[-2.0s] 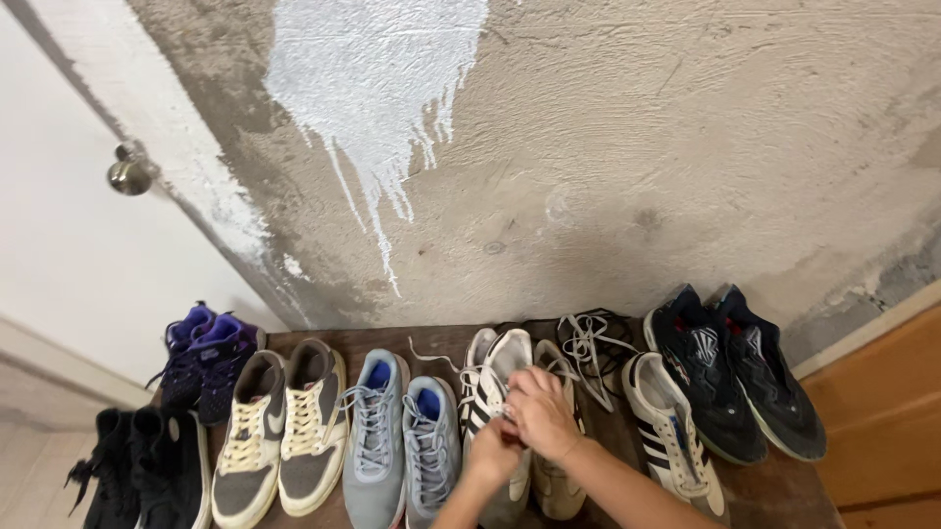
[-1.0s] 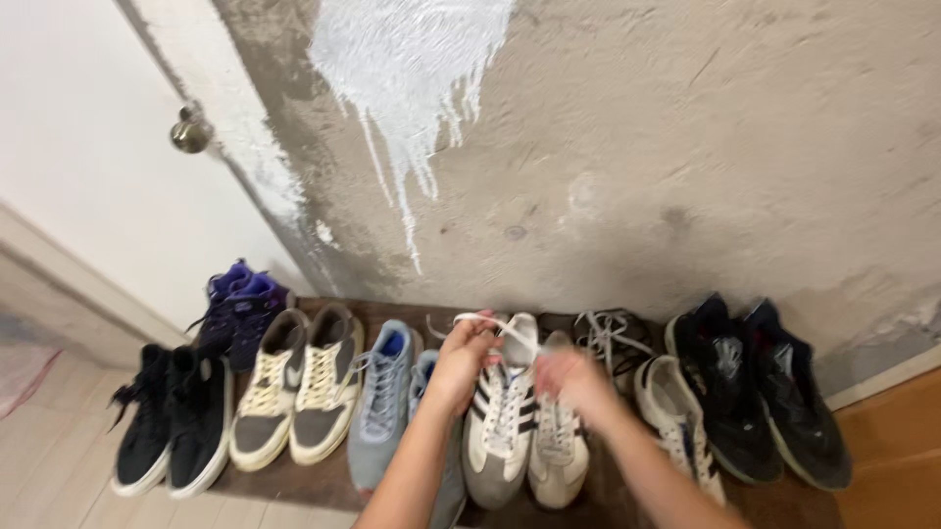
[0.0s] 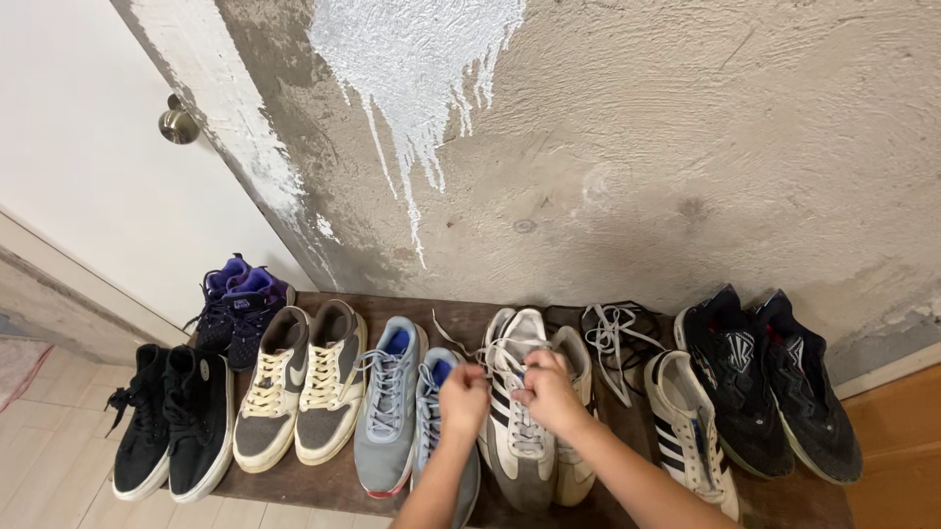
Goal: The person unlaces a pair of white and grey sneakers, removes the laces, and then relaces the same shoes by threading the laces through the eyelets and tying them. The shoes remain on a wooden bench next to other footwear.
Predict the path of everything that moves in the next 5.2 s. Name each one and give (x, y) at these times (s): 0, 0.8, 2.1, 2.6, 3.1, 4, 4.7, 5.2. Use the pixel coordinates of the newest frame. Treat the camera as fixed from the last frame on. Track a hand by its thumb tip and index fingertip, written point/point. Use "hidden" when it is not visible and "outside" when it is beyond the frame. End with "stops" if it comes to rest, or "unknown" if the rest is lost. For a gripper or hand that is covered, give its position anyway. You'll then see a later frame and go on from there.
white sneaker with black stripes and grey toe: (520, 414) (523, 415) (539, 396) (539, 393) (542, 389) (541, 399) (538, 392) (542, 403)
white shoelace: (516, 403) (522, 399) (545, 396) (541, 408) (549, 395) (557, 396) (549, 399) (543, 388)
left hand: (485, 383)/(488, 368) (517, 370)/(517, 356) (537, 384)/(551, 380) (546, 420)/(549, 386) (549, 398)/(555, 375) (564, 396)/(563, 388) (544, 384)/(547, 389) (525, 362)/(528, 339)
right hand: (514, 394)/(527, 395) (528, 403)/(525, 386) (557, 384)/(554, 380) (539, 421)/(535, 413) (555, 385)/(553, 377) (568, 368)/(560, 354) (541, 389)/(531, 383) (550, 372)/(548, 382)

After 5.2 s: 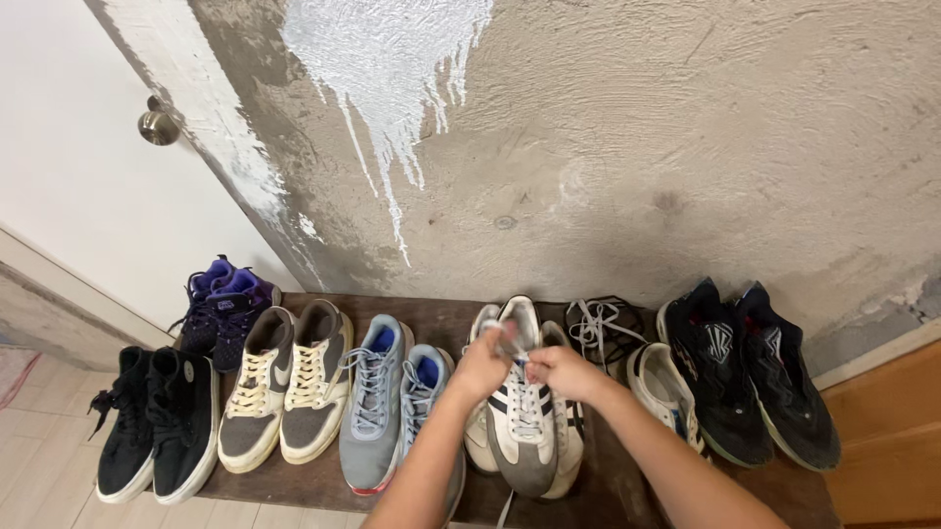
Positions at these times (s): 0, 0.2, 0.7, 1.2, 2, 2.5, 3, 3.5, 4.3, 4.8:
white sneaker with black stripes and grey toe: (522, 400) (521, 407) (521, 400) (513, 409) (533, 421) (530, 416) (527, 398) (525, 419) (513, 391) (509, 391)
white shoelace: (523, 385) (528, 363) (522, 391) (511, 408) (537, 417) (523, 408) (520, 373) (520, 358) (510, 390) (536, 366)
left hand: (505, 359)/(509, 337) (507, 388)/(512, 360) (488, 390)/(501, 359) (481, 382)/(497, 346) (478, 396)/(478, 362) (469, 328)/(459, 290) (496, 359)/(500, 354) (504, 339)/(504, 296) (491, 380)/(495, 372) (487, 375)/(490, 368)
right hand: (529, 368)/(528, 379) (548, 312)/(538, 321) (535, 368)/(522, 353) (501, 404)/(506, 401) (532, 385)/(544, 391) (525, 404)/(517, 397) (512, 336)/(513, 335) (521, 353)/(511, 358) (511, 379)/(513, 382) (602, 347)/(590, 343)

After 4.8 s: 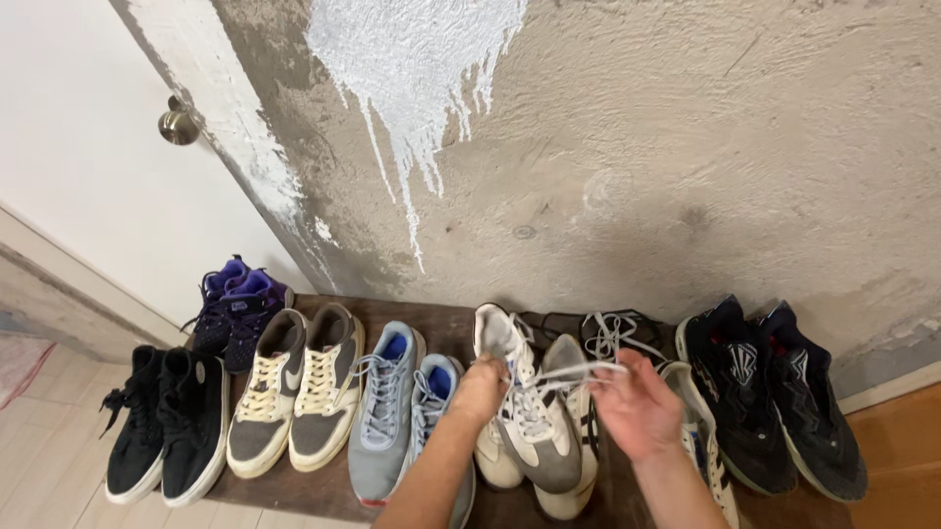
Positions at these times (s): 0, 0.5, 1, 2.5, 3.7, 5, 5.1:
white shoelace: (556, 379) (551, 379) (551, 365) (534, 409) (539, 391) (539, 427) (533, 428)
left hand: (503, 385)/(506, 377) (544, 376)/(544, 370) (541, 356)/(531, 331) (520, 404)/(523, 394) (559, 292)/(552, 275) (532, 461)/(548, 455) (521, 438)/(528, 442)
right hand: (628, 363)/(615, 359) (597, 358)/(578, 351) (582, 337)/(573, 331) (535, 407)/(533, 393) (549, 374)/(544, 369) (524, 400)/(524, 403) (519, 412)/(520, 414)

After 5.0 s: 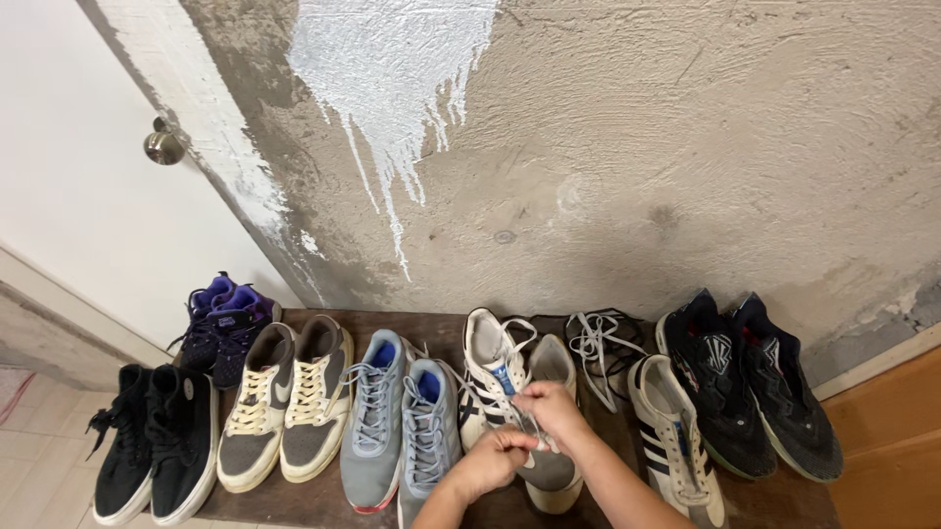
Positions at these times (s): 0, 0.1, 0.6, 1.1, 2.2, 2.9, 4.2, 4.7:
white shoelace: (528, 426) (521, 427) (557, 437) (525, 400) (523, 416) (521, 427) (497, 416) (479, 370)
left hand: (522, 460)/(537, 454) (510, 438)/(517, 441) (550, 453)/(553, 453) (481, 343)/(478, 340) (518, 420)/(507, 422) (517, 414)/(522, 424) (477, 396)/(487, 426) (446, 319)/(456, 317)
right hand: (512, 401)/(512, 404) (507, 411)/(508, 414) (545, 387)/(527, 419) (557, 376)/(548, 371) (528, 437)/(539, 435) (523, 434)/(530, 434) (497, 419)/(497, 419) (517, 413)/(516, 418)

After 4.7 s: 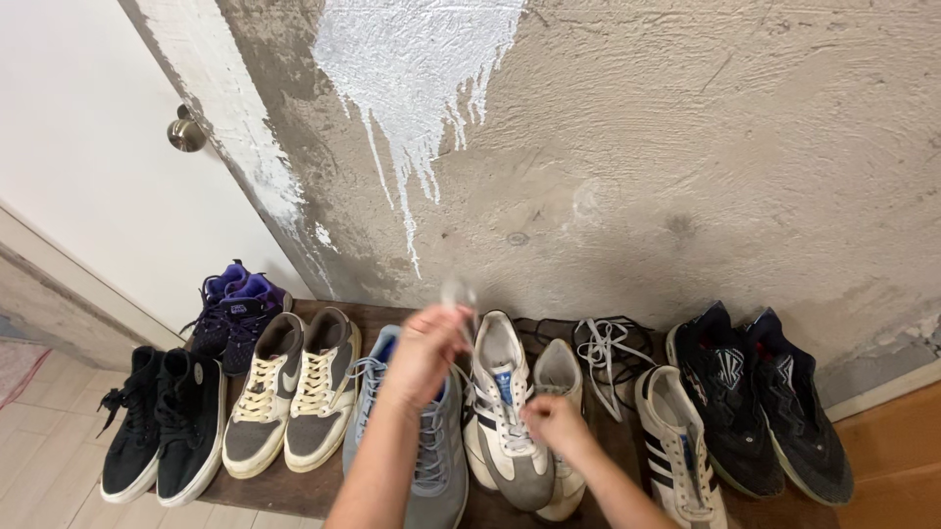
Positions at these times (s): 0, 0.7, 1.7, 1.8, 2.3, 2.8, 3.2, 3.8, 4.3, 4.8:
white shoelace: (485, 367) (518, 420) (512, 439) (515, 437) (533, 435) (510, 429) (519, 389) (493, 431) (496, 433) (505, 430)
left hand: (456, 314)/(465, 313) (521, 395)/(512, 388) (519, 420)/(504, 420) (517, 424)/(507, 422) (550, 487)/(558, 476) (505, 371)/(523, 384) (509, 287)/(499, 268) (488, 430)/(481, 422) (492, 427)/(483, 430) (508, 441)/(505, 436)
right hand: (520, 413)/(519, 419) (525, 433)/(532, 435) (518, 443)/(523, 443) (527, 440)/(526, 440) (532, 391)/(519, 419) (522, 447)/(532, 451) (558, 337)/(552, 332) (500, 429)/(500, 428) (500, 451)/(505, 443) (510, 420)/(509, 427)

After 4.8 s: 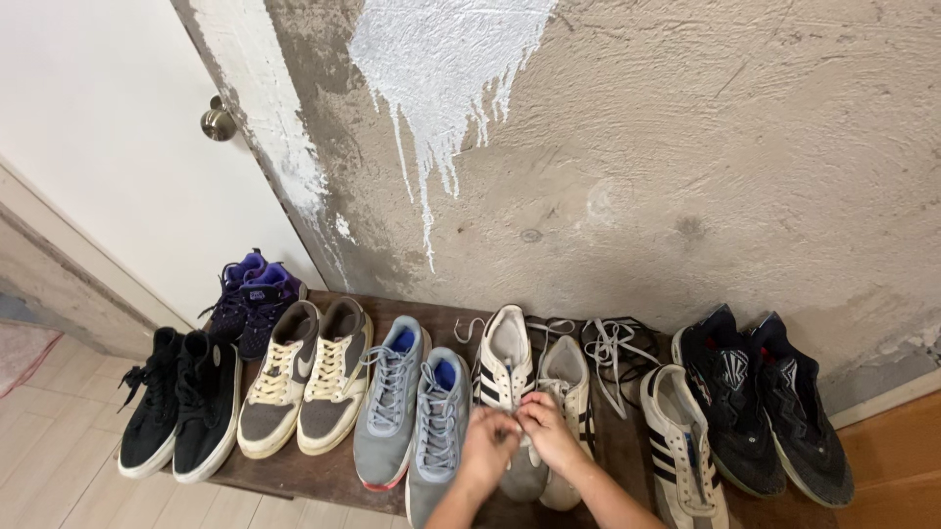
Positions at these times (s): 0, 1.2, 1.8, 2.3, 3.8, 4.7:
white shoelace: (513, 425) (534, 431) (537, 399) (511, 419) (494, 403) (486, 386)
left hand: (516, 435)/(513, 431) (549, 480)/(557, 469) (516, 405)/(515, 410) (520, 391)/(524, 394) (491, 385)/(487, 386) (505, 410)/(512, 417)
right hand: (519, 415)/(517, 422) (507, 411)/(511, 418) (541, 348)/(531, 362) (513, 400)/(512, 398) (514, 411)/(514, 411) (498, 400)/(493, 380)

